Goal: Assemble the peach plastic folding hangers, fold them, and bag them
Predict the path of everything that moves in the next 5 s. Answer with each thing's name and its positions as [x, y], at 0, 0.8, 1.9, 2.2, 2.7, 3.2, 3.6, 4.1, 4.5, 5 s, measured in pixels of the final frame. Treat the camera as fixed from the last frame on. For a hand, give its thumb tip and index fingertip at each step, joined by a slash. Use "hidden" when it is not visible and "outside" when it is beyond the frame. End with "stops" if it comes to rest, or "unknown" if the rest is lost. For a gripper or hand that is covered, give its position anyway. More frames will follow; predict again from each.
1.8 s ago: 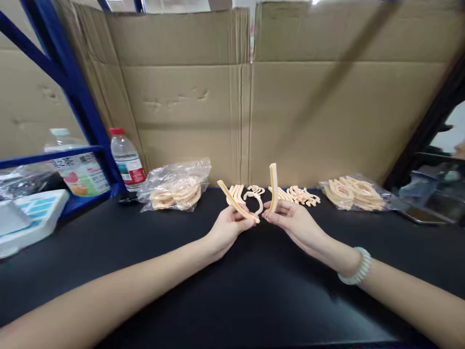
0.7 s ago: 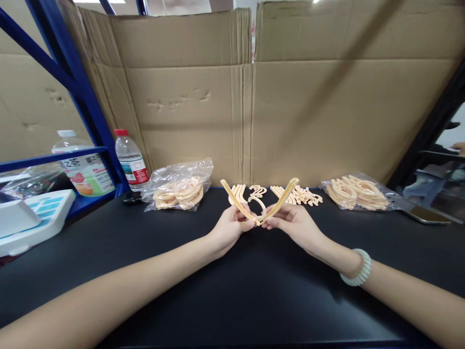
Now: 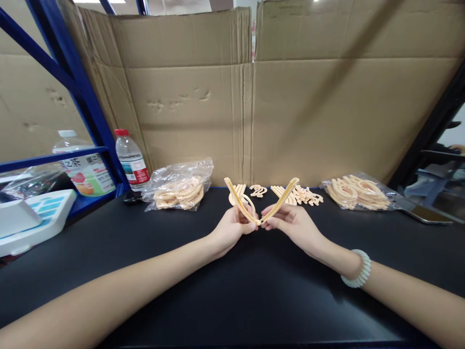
peach plastic hanger arm with hook: [242, 207] [244, 212] [235, 211] [233, 212] [246, 211] [241, 211] [241, 210] [241, 211] [236, 201] [249, 211]
peach plastic hanger arm: [281, 201] [267, 204] [269, 196] [269, 194] [255, 194] [270, 194] [270, 197] [263, 200] [281, 207] [286, 217]
left hand: [263, 228]/[251, 217] [258, 235]/[252, 221] [258, 227]/[247, 219] [255, 223]/[246, 216] [269, 231]/[260, 221] [268, 228]/[259, 220] [268, 229]/[259, 222] [263, 226]/[257, 221] [253, 210]/[250, 207] [233, 206]/[231, 203]
right hand: [264, 221]/[263, 216] [261, 227]/[260, 223] [260, 219]/[262, 216] [260, 216]/[262, 215] [260, 217]/[256, 214] [266, 215]/[264, 214] [264, 220]/[262, 216] [260, 224]/[262, 220] [276, 214]/[276, 208] [298, 220]/[298, 217]

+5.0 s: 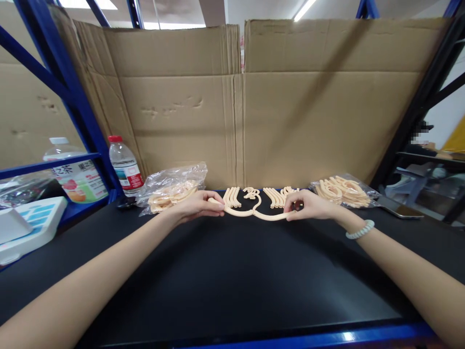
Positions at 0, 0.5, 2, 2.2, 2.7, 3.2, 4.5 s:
left hand: [226, 209]/[224, 205] [228, 222]/[227, 222] [223, 216]/[222, 217] [222, 216]/[222, 217] [221, 215]/[222, 216] [221, 208]/[221, 215] [220, 207]/[228, 199]
right hand: [286, 219]/[287, 217] [288, 222]/[288, 221] [290, 218]/[292, 217] [291, 218]/[292, 217] [291, 219]/[292, 216] [292, 218]/[291, 217] [284, 194]/[287, 200]

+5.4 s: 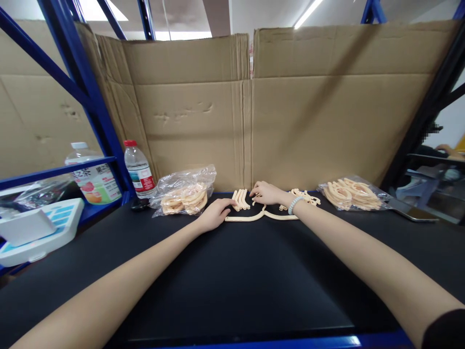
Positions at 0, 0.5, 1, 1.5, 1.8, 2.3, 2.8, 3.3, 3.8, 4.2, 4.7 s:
peach plastic hanger arm: [234, 198] [234, 198] [233, 198] [226, 194] [234, 187] [240, 204] [241, 215] [242, 218] [242, 219] [243, 219] [245, 214]
peach plastic hanger hook: [254, 193] [251, 193] [252, 188] [253, 180] [260, 203] [272, 202] [275, 199] [275, 200] stops
left hand: [228, 210]/[238, 206] [228, 210]/[238, 208] [229, 210]/[238, 209] [227, 202]/[232, 205] [237, 201]/[240, 199] [254, 215]/[238, 209] [263, 224]/[253, 223] [265, 225]/[252, 227] [267, 225]/[253, 227] [269, 228]/[254, 228] [268, 225]/[256, 218]
right hand: [255, 199]/[250, 198] [257, 198]/[251, 200] [252, 193]/[249, 194] [263, 175]/[261, 176] [275, 195]/[274, 194] [274, 214]/[277, 202] [270, 221]/[272, 218] [269, 217]/[268, 222] [268, 218]/[272, 223] stops

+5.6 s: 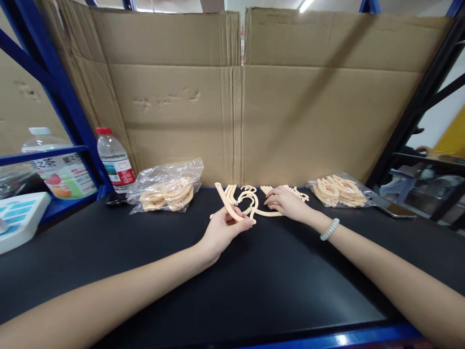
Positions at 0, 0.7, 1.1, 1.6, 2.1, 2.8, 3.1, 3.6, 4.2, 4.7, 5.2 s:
peach plastic hanger arm: [230, 208] [227, 207] [228, 206] [228, 208] [230, 209] [230, 209] [219, 198] [233, 212] [234, 220] stops
peach plastic hanger hook: [251, 199] [249, 198] [249, 197] [245, 204] [244, 208] [245, 201] [237, 185] [252, 192] [250, 202] stops
peach plastic hanger arm: [265, 191] [268, 186] [267, 191] [264, 196] [262, 206] [258, 201] [271, 203] [275, 211] [271, 219] stops
left hand: [256, 223]/[243, 217] [254, 221]/[241, 217] [254, 222]/[241, 216] [252, 227]/[239, 215] [251, 231]/[240, 218] [252, 227]/[238, 217] [242, 207]/[231, 204] [222, 212]/[218, 208] [224, 221]/[219, 220] [224, 220]/[228, 217] [225, 219]/[228, 216]
right hand: [270, 205]/[264, 207] [282, 184]/[277, 186] [268, 207]/[269, 190] [256, 220]/[254, 211] [252, 228]/[251, 221] [249, 228]/[255, 222] [267, 211]/[269, 204] [278, 213]/[282, 210] [279, 221]/[282, 217] [275, 219]/[276, 216] [276, 217]/[277, 216]

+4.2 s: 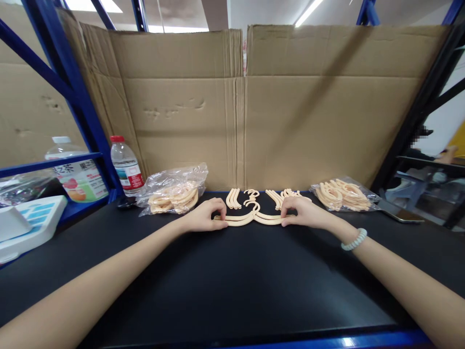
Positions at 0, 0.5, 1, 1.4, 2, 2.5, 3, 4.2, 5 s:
peach plastic hanger arm: [229, 199] [229, 199] [229, 199] [229, 199] [229, 199] [229, 199] [229, 199] [229, 199] [221, 194]
left hand: [227, 224]/[223, 222] [228, 223]/[231, 219] [228, 222]/[231, 219] [229, 216]/[230, 215] [230, 222]/[232, 217] [231, 223]/[232, 220] [227, 223]/[230, 220] [219, 205]/[230, 200] [219, 205]/[229, 206]
right hand: [281, 224]/[284, 220] [277, 222]/[278, 219] [279, 220]/[279, 219] [285, 202]/[288, 204] [264, 232]/[254, 212] [265, 226]/[257, 207] [291, 221]/[290, 220] [288, 220]/[288, 217] [255, 197]/[249, 194]

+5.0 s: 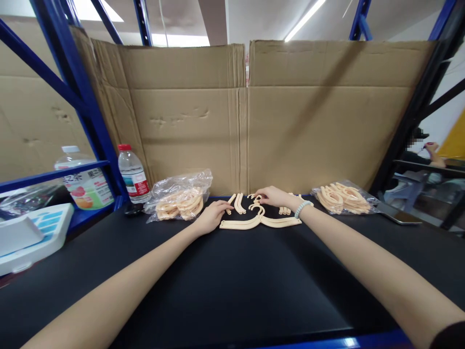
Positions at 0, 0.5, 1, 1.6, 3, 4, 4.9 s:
peach plastic hanger arm: [231, 201] [229, 200] [220, 190] [252, 196] [244, 219] stops
peach plastic hanger hook: [255, 196] [257, 196] [258, 193] [265, 198] [273, 207] [268, 210] [261, 207]
left hand: [225, 211]/[234, 211] [226, 210]/[230, 214] [220, 199]/[222, 199] [247, 216]/[245, 201] [264, 230]/[256, 232] [268, 230]/[255, 225] [265, 227]/[253, 222]
right hand: [259, 202]/[254, 198] [256, 197]/[253, 197] [268, 195]/[265, 191] [270, 219]/[270, 209] [264, 227]/[266, 228] [261, 228]/[264, 229] [279, 201]/[276, 204]

